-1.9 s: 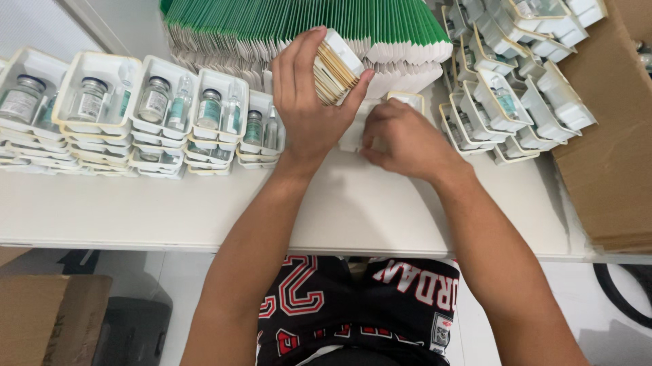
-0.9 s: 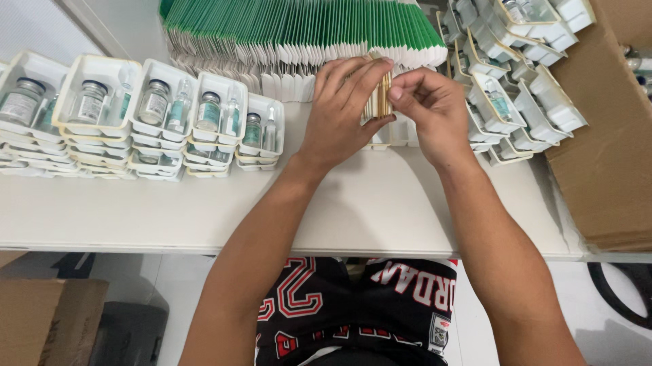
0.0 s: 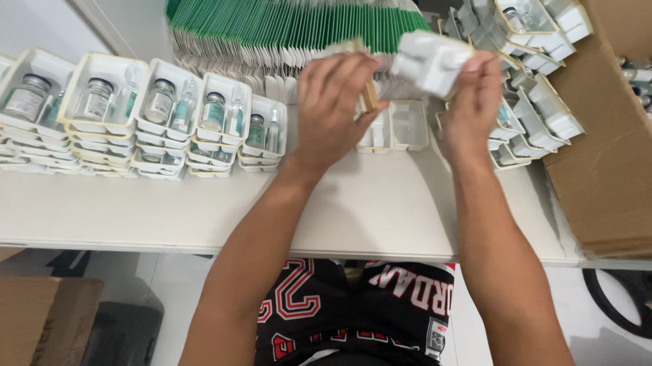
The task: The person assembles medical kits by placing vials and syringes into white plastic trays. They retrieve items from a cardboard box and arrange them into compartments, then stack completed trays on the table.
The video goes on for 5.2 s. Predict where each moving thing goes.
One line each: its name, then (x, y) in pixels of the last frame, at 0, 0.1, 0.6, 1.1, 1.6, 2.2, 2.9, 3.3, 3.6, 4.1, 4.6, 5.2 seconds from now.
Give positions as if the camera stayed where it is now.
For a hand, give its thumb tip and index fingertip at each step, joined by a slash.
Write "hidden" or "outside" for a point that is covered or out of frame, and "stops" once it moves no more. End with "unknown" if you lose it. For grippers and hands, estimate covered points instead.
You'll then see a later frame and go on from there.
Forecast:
stack of nested empty trays: (359, 76) (351, 81) (362, 127) (364, 128) (356, 94) (323, 69) (321, 66) (320, 69) (319, 69) (321, 71) (322, 69) (328, 71)
empty white plastic tray: (432, 63) (449, 53) (378, 50) (380, 77) (417, 86) (328, 164) (344, 132) (342, 131) (343, 131) (338, 129) (334, 139) (334, 139)
empty tray with yellowed rim: (374, 131) (374, 131) (374, 131) (374, 131) (374, 131) (374, 131) (374, 131) (374, 131) (370, 129) (371, 117) (371, 125) (365, 140)
empty tray with yellowed rim: (409, 125) (409, 125) (409, 125) (409, 125) (409, 125) (409, 125) (409, 125) (409, 125) (409, 125) (409, 125) (409, 125) (395, 131)
left hand: (389, 106)/(374, 59) (382, 97)/(360, 53) (367, 83)/(369, 62) (373, 92)/(375, 79) (334, 62)/(340, 52) (273, 52)/(287, 43) (269, 54)/(284, 42) (272, 53)/(283, 45) (272, 54)/(283, 45) (275, 53)/(286, 46) (275, 52)/(286, 45) (285, 52)/(293, 48)
right hand: (463, 62)/(454, 72) (474, 61)/(468, 68) (396, 108)/(385, 96) (404, 87)/(437, 53) (435, 72)/(435, 58) (344, 135)/(342, 118) (340, 167)/(340, 150) (338, 163)/(337, 150) (344, 159)/(348, 127) (345, 157)/(345, 141) (360, 138)/(362, 128) (400, 107)/(397, 98)

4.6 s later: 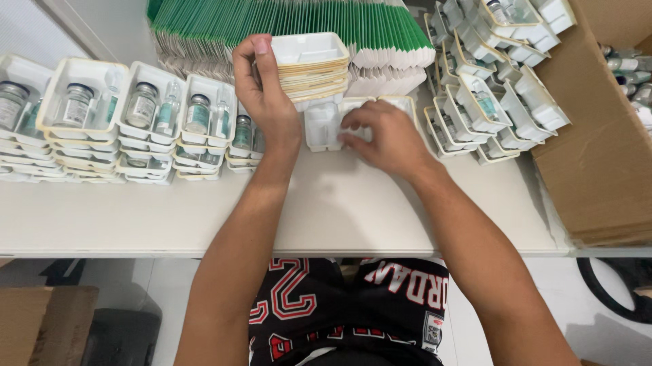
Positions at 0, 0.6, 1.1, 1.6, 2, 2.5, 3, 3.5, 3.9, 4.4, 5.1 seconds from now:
stack of nested empty trays: (309, 67) (315, 69) (360, 93) (355, 81) (367, 82) (351, 72) (357, 55) (377, 35) (368, 23) (354, 5) (354, 5)
empty tray with yellowed rim: (401, 109) (382, 128) stops
left hand: (259, 50)/(271, 42) (270, 50)/(278, 46) (334, 70)/(331, 46) (361, 91)/(341, 50) (372, 100)/(351, 52) (352, 78)/(340, 49) (366, 90)/(322, 52) (373, 97)/(348, 45) (376, 106)/(347, 49) (377, 107)/(359, 52) (367, 115)/(384, 77)
right hand: (348, 136)/(350, 126) (388, 105)/(384, 96) (356, 118)/(371, 63) (371, 100)/(380, 65) (391, 84)/(381, 63) (395, 83)/(380, 58) (368, 103)/(375, 86) (383, 92)/(406, 53) (372, 109)/(380, 60) (370, 107)/(372, 56) (372, 108)/(368, 84)

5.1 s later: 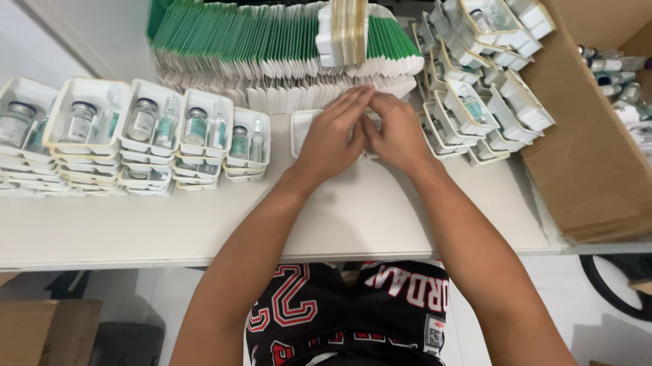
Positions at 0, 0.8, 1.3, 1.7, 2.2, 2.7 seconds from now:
left hand: (357, 123)/(371, 86) outside outside (648, 53)/outside (645, 50)/outside outside
right hand: (362, 116)/(357, 93) outside outside (602, 98)/(629, 67) (595, 100)/(629, 74) (622, 95)/(637, 84)

